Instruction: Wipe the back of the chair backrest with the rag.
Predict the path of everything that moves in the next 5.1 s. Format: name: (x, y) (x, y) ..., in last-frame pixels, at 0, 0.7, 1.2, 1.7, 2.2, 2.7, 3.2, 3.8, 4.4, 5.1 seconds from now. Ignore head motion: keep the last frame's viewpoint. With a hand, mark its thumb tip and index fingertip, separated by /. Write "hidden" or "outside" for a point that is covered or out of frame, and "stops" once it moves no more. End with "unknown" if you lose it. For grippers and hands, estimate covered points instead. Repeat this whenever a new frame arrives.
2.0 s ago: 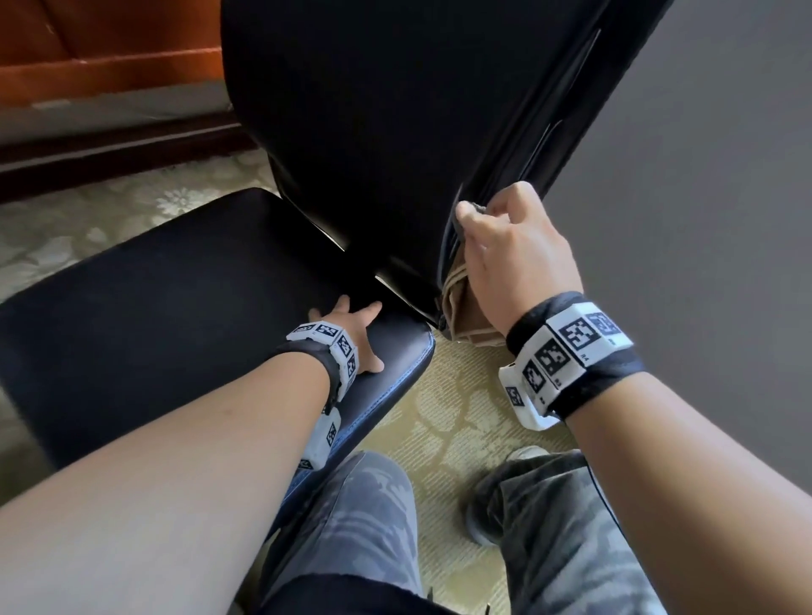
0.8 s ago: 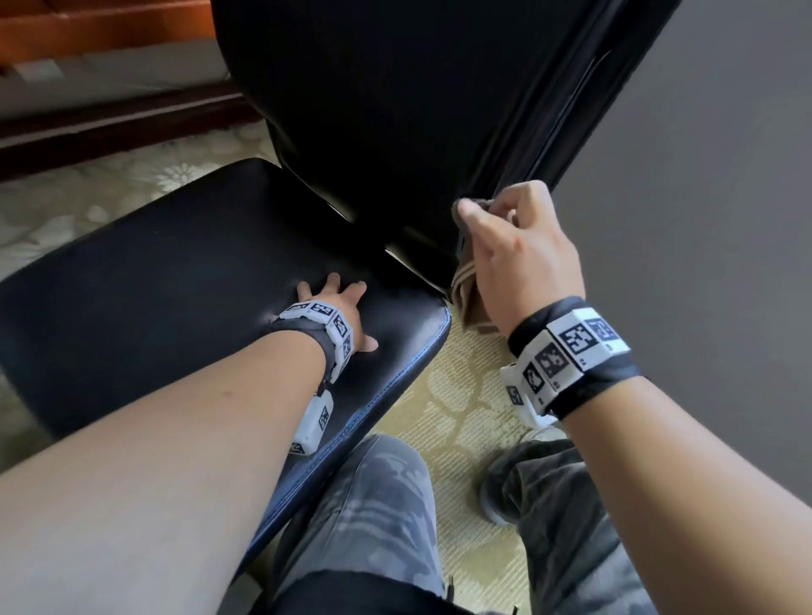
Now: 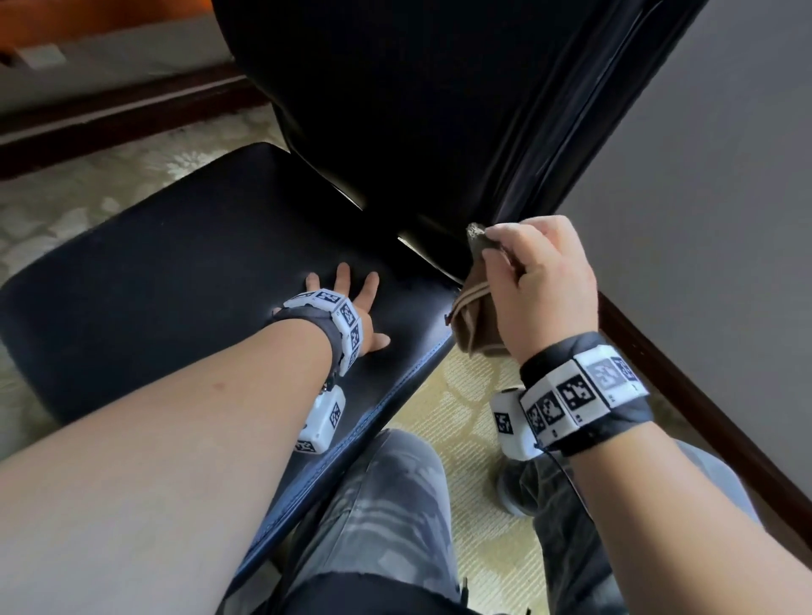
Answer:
tan cloth rag: (476, 302) (430, 302) (437, 307) (447, 301) (440, 305) (444, 300) (445, 306) (452, 298) (451, 331) (449, 309)
right hand: (494, 250)/(491, 239) (466, 280)/(467, 280) (467, 269)/(475, 274) (468, 269)/(482, 275) (470, 278)/(493, 285) (474, 266)/(498, 274) (468, 280)/(468, 287) (477, 271)/(494, 273) (470, 301)/(474, 304) (456, 295)/(449, 294)

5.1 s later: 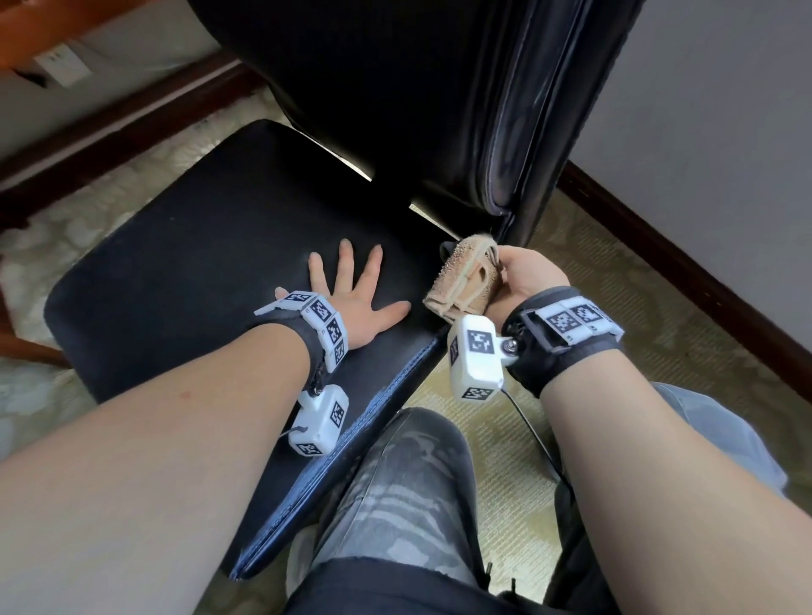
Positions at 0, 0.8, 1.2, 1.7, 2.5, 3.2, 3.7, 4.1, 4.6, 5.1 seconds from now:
tan cloth rag: (464, 278) (495, 305) (491, 297) (487, 293) (503, 293) (480, 290) (456, 262) (503, 281) (508, 315) (491, 312)
left hand: (408, 307)/(379, 254) (408, 305)/(380, 254) (408, 303)/(379, 254) (433, 287)/(395, 236) (434, 293)/(395, 239) stops
right hand: (469, 263)/(466, 261) (516, 257)/(543, 256) (505, 248)/(540, 263) (500, 242)/(505, 264) (529, 248)/(557, 252) (509, 235)/(526, 241) (478, 233)/(493, 236) (534, 224)/(548, 238) (517, 269)/(550, 279) (493, 269)/(511, 287)

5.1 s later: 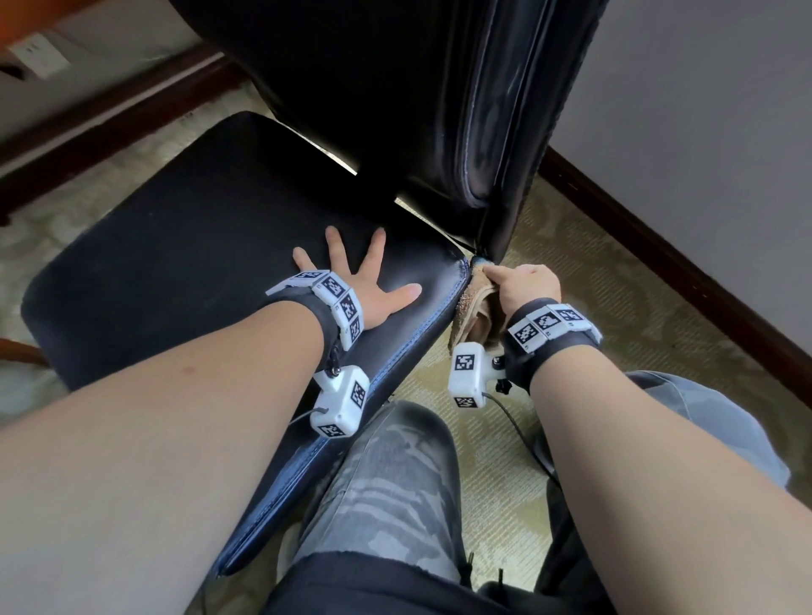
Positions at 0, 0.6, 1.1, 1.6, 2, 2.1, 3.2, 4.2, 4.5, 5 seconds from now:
tan cloth rag: (476, 306) (478, 306) (478, 302) (483, 300) (479, 301) (482, 296) (484, 270) (480, 249) (489, 238) (506, 171)
left hand: (420, 288)/(379, 234) (420, 288)/(381, 235) (419, 288)/(380, 234) (419, 288)/(380, 235) (419, 288)/(379, 235) (419, 287)/(380, 234) (420, 289)/(397, 225) (425, 288)/(397, 223) (374, 83)/(352, 112) outside
right hand: (478, 263)/(496, 281) (473, 277)/(495, 274) (473, 267)/(501, 266) (478, 270)/(504, 273) (472, 260)/(485, 274) (471, 253)/(496, 271) (504, 213)/(537, 222) (501, 193)/(533, 207) (465, 217)/(519, 175) (489, 130)/(545, 88)

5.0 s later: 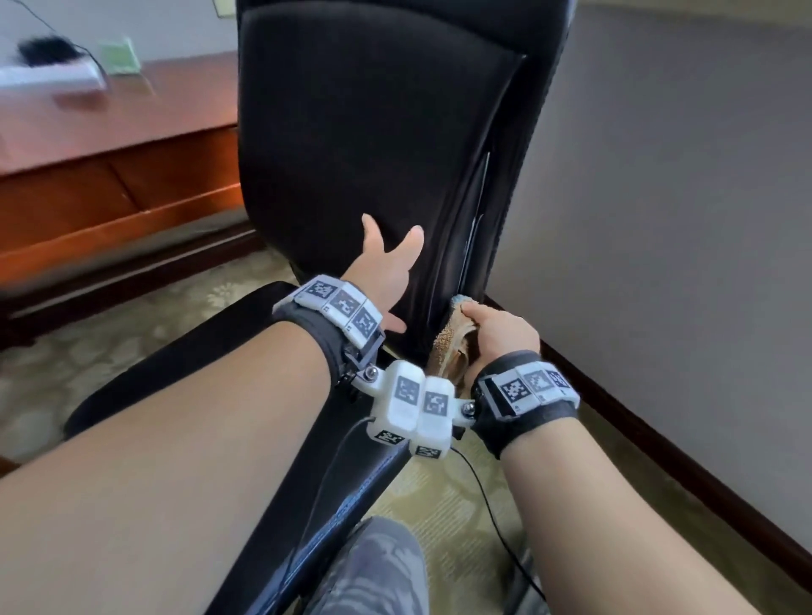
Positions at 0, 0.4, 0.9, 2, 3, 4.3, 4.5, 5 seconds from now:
tan cloth rag: (452, 342) (485, 336) (486, 202) (501, 223) (475, 236) (475, 245) (468, 274) (475, 261)
left hand: (416, 231)/(360, 222) (428, 210)/(386, 147) (457, 203)/(449, 126) (454, 206)/(447, 132) (453, 207)/(447, 132) (454, 208)/(450, 134) (452, 207)/(448, 131) (449, 215)/(446, 141)
right hand: (440, 322)/(472, 299) (485, 278)/(510, 272) (491, 208)/(485, 193) (507, 269)/(483, 195) (494, 231)/(488, 164) (493, 194)/(486, 163) (485, 225)/(478, 199) (488, 219)/(476, 189)

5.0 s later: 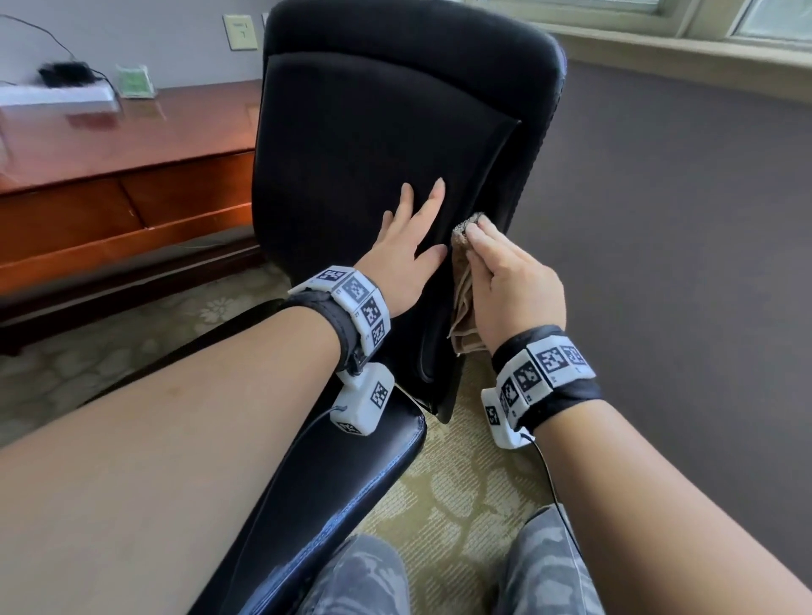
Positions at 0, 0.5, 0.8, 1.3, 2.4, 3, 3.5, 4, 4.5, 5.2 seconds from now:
tan cloth rag: (463, 289) (480, 324) (456, 320) (475, 348) (478, 331) (445, 384) (453, 377) (440, 393) (447, 451) (430, 417)
left hand: (440, 246)/(440, 181) (436, 248)/(436, 187) (428, 275)/(429, 215) (421, 271)/(427, 214) (421, 278)/(427, 222) (418, 289)/(431, 226) (415, 293)/(389, 246) (407, 311)/(389, 267) (380, 370)/(364, 333) (381, 443)/(382, 387)
right hand: (475, 251)/(466, 224) (494, 277)/(482, 259) (465, 292)/(459, 268) (482, 299)/(466, 288) (483, 281)/(468, 269) (448, 366)/(432, 353) (457, 345)/(446, 331) (445, 362)/(435, 344) (449, 402)/(437, 401) (443, 376)/(434, 362)

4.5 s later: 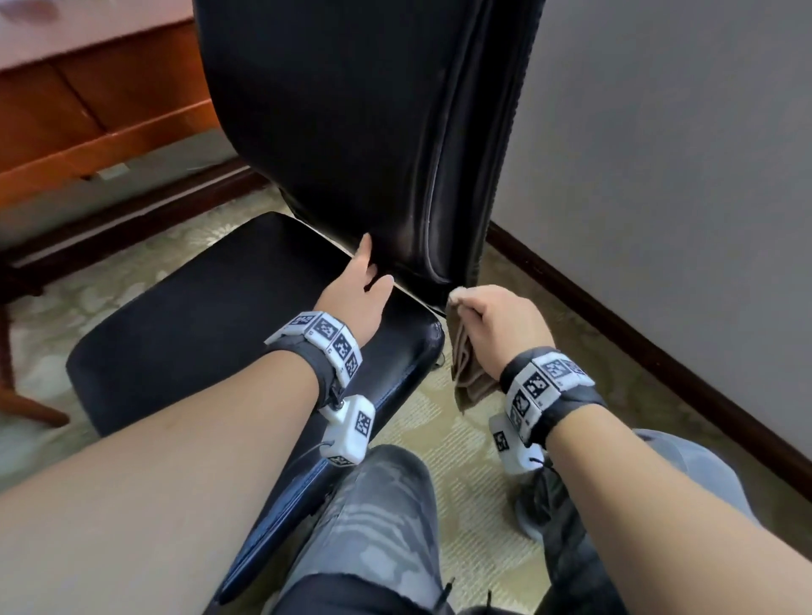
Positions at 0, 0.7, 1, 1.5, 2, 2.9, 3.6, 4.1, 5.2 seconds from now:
tan cloth rag: (467, 359) (445, 321) (408, 271) (428, 288) (483, 384) (454, 380) (442, 379) (443, 373) (448, 381)
left hand: (385, 275)/(364, 233) (396, 355)/(394, 299) (386, 355)/(388, 305) (388, 363)/(390, 308) (393, 352)/(390, 306) (415, 326)/(412, 297) stops
right hand: (468, 306)/(454, 306) (460, 274)/(447, 258) (413, 243)/(403, 226) (441, 245)/(431, 233) (474, 341)/(466, 337) (456, 343)/(450, 338) (450, 338)/(440, 335) (451, 336)/(442, 339) (449, 345)/(439, 332)

